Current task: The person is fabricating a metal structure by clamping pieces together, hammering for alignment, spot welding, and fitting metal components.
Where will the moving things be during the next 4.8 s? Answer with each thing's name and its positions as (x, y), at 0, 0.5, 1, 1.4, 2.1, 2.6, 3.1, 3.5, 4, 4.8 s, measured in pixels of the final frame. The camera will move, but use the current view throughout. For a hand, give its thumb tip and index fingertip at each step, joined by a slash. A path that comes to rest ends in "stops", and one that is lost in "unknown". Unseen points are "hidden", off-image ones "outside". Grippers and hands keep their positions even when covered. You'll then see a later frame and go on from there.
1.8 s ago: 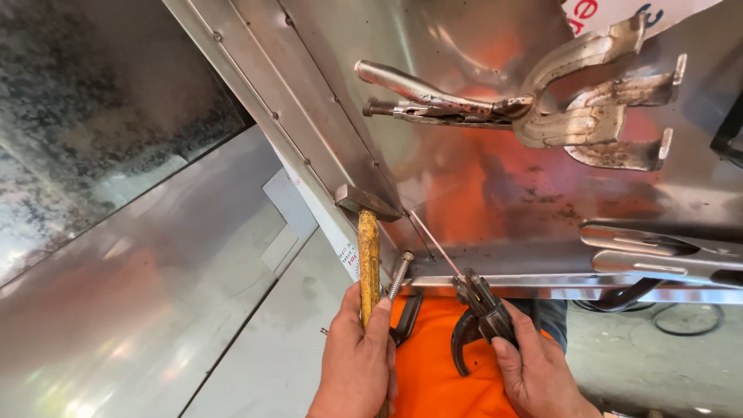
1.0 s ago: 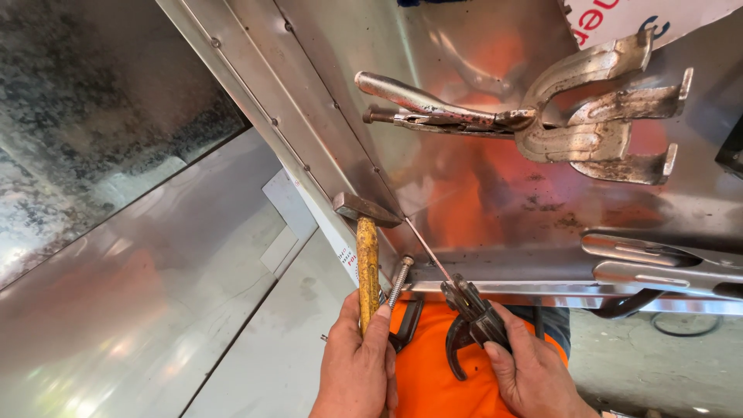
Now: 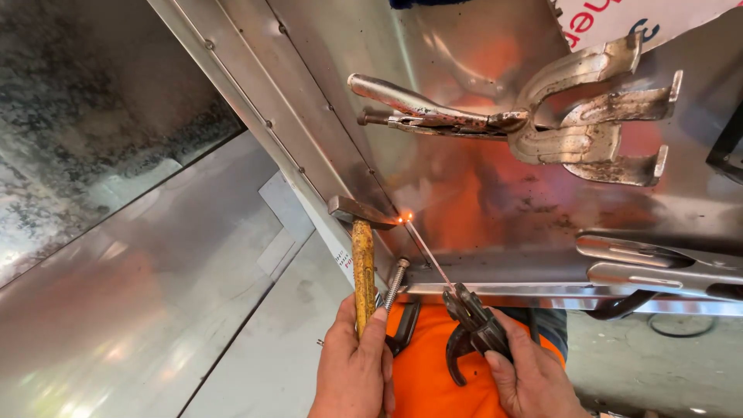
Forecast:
hammer with yellow handle: (363, 281) (366, 282) (366, 283) (363, 287) (364, 313) (356, 334) (360, 341) (245, 328) (236, 287) (324, 240)
black welding electrode holder with rod: (478, 326) (474, 327) (471, 330) (489, 338) (512, 367) (576, 388) (517, 380) (523, 349) stops
dark C-clamp with silver screw: (401, 309) (401, 309) (401, 309) (401, 309) (401, 309) (401, 309) (401, 309) (401, 309) (401, 309) (432, 300)
left hand: (382, 308)/(378, 289) (382, 310)/(380, 290) (385, 310)/(387, 291) (382, 309)/(380, 291) (380, 303)/(385, 300) (373, 307)/(376, 301) (381, 315)/(381, 310) (271, 309)/(284, 277) (267, 284)/(278, 272) (331, 241)/(321, 216)
right hand: (490, 355)/(496, 312) (487, 353)/(494, 310) (490, 355)/(493, 313) (500, 360)/(507, 318) (513, 363)/(528, 325) (544, 315)/(586, 306) (511, 299)/(546, 303) (512, 283)/(537, 276) (414, 340)/(422, 311) (419, 309)/(430, 300)

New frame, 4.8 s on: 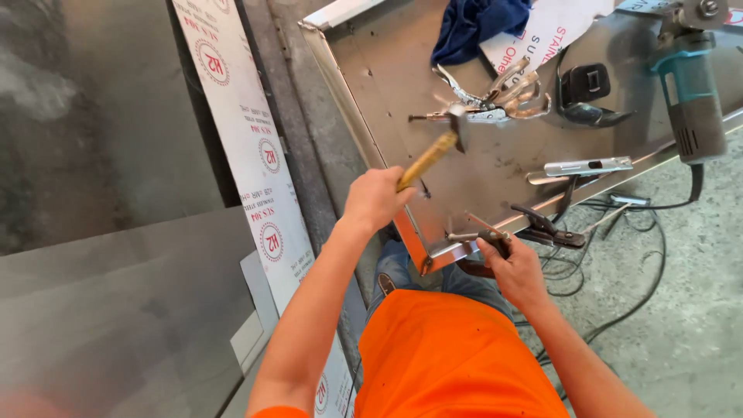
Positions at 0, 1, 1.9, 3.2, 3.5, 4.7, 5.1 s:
hammer with yellow handle: (416, 171) (413, 154) stops
dark C-clamp with silver screw: (485, 247) (482, 226) (486, 216) (487, 212) (478, 213) (481, 214) (484, 218)
left hand: (414, 186)/(400, 180) (470, 205)/(449, 193) (524, 244)/(510, 229) (489, 243)/(465, 225) (499, 186)/(456, 174) (508, 242)/(492, 227) (484, 207)/(444, 205)
right hand: (481, 243)/(484, 243) (473, 231)/(472, 219) (468, 225)/(467, 214) (482, 217)/(478, 208) (470, 218)/(466, 207) (470, 221)/(467, 210) (475, 221)/(471, 214)

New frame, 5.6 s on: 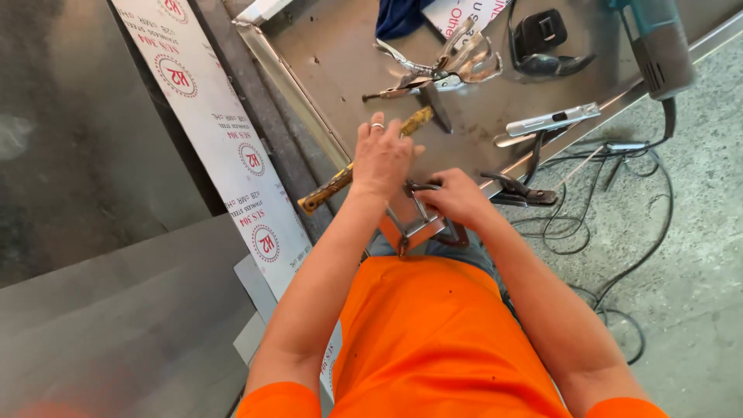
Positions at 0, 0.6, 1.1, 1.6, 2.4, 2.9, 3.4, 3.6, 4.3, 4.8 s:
dark C-clamp with silver screw: (438, 212) (442, 209) (439, 200) (444, 204) (437, 228) (436, 218) (443, 231) (440, 228) (440, 208) (515, 247)
left hand: (421, 155)/(402, 152) (432, 176)/(411, 142) (444, 197)/(426, 154) (458, 201)/(447, 154) (439, 165)/(422, 134) (422, 194)/(404, 155) (413, 159)/(408, 157) (418, 170)/(421, 158) (436, 208)/(432, 192) (408, 175)/(404, 145)
right hand: (419, 195)/(427, 203) (421, 195)/(426, 203) (419, 203)/(425, 207) (429, 210)/(426, 207) (421, 213)/(418, 213) (424, 208)/(424, 215) (420, 196)/(427, 209) (427, 203)/(430, 215) (432, 219)/(433, 216) (512, 258)/(505, 254)

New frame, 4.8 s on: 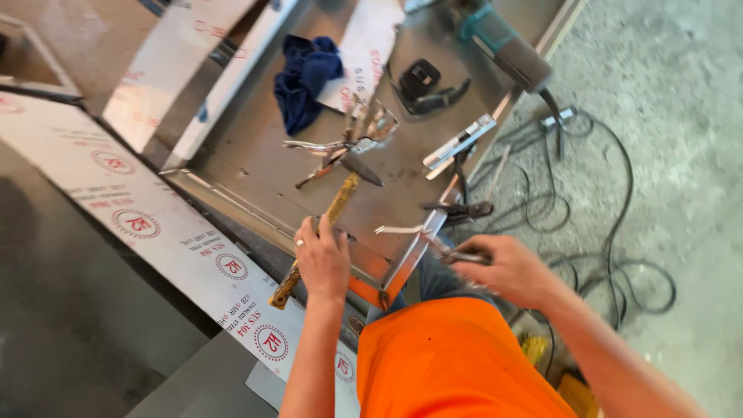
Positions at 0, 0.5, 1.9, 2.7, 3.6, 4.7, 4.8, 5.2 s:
hammer with yellow handle: (322, 232) (330, 223) outside outside outside stops
dark C-clamp with silver screw: (459, 255) (609, 353) outside outside outside outside outside outside
short bent steel angle piece: (426, 9) (426, 9) (426, 9) (426, 9) (375, 203) (447, 19) outside outside
left hand: (344, 235)/(325, 215) (346, 217)/(330, 216) outside outside (438, 145)/(433, 155) outside outside outside
right hand: (459, 269)/(456, 264) (592, 327)/(589, 339) (734, 155)/(729, 170) outside outside outside outside outside

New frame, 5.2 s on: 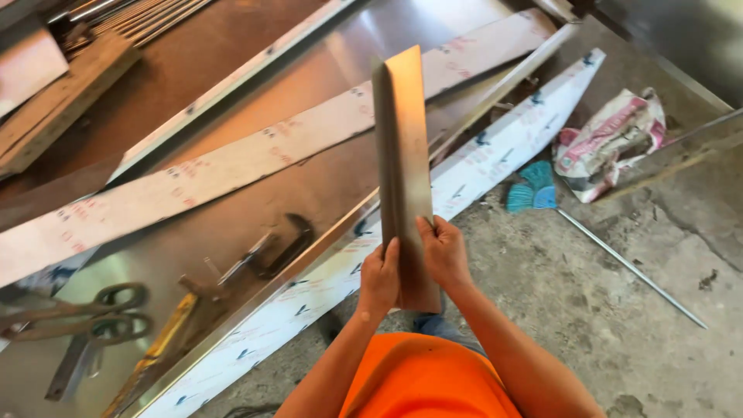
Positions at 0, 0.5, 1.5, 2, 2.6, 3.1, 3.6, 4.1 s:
short bent steel angle piece: (405, 180) (490, 150) (434, 153) (384, 187) (359, 278) (347, 263) (360, 230) (402, 200)
long steel strip with white printed film: (273, 149) (273, 149) (273, 149) (273, 149) (273, 149) (273, 149) (321, 204) (297, 168)
left hand: (390, 243)/(395, 245) (444, 223)/(444, 231) (471, 215)/(478, 226) (427, 205)/(423, 211) (396, 275)/(395, 275) (404, 267)/(403, 274) (421, 255)/(416, 265) (457, 224)/(454, 230)
right hand: (416, 220)/(412, 227) (471, 205)/(466, 219) (485, 120)/(486, 103) unknown

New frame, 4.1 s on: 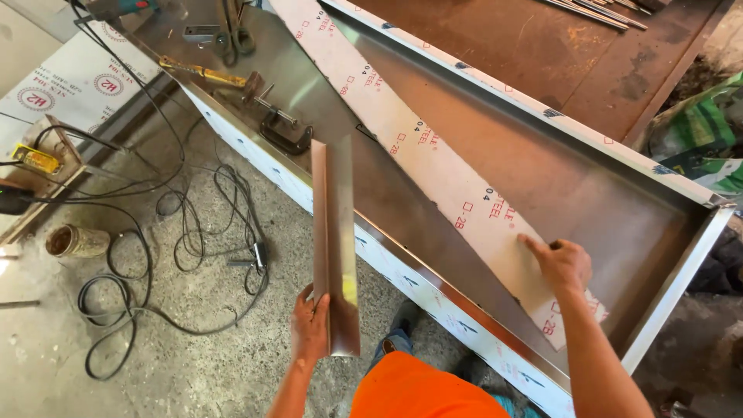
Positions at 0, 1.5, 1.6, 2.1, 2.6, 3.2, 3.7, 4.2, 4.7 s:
short bent steel angle piece: (336, 246) (394, 298) (367, 297) (422, 311) (450, 322) (441, 314) (441, 309) (448, 317) (431, 321)
long steel strip with white printed film: (412, 145) (447, 119) (450, 118) (350, 97) stops
left hand: (325, 297)/(328, 293) (334, 316)/(333, 314) (305, 324)/(306, 320) (357, 308)/(358, 304) (403, 278)/(419, 246) (420, 312)/(447, 307) (414, 315)/(444, 312) (411, 295)/(432, 299) (400, 277)/(427, 307)
right hand: (523, 240)/(546, 257) (581, 298)/(572, 292) (599, 295)/(595, 286) (531, 345)/(534, 342) (494, 364)/(501, 361) (498, 321)/(509, 304) (489, 304)/(506, 290) (456, 310)/(462, 306) (447, 310)/(449, 303)

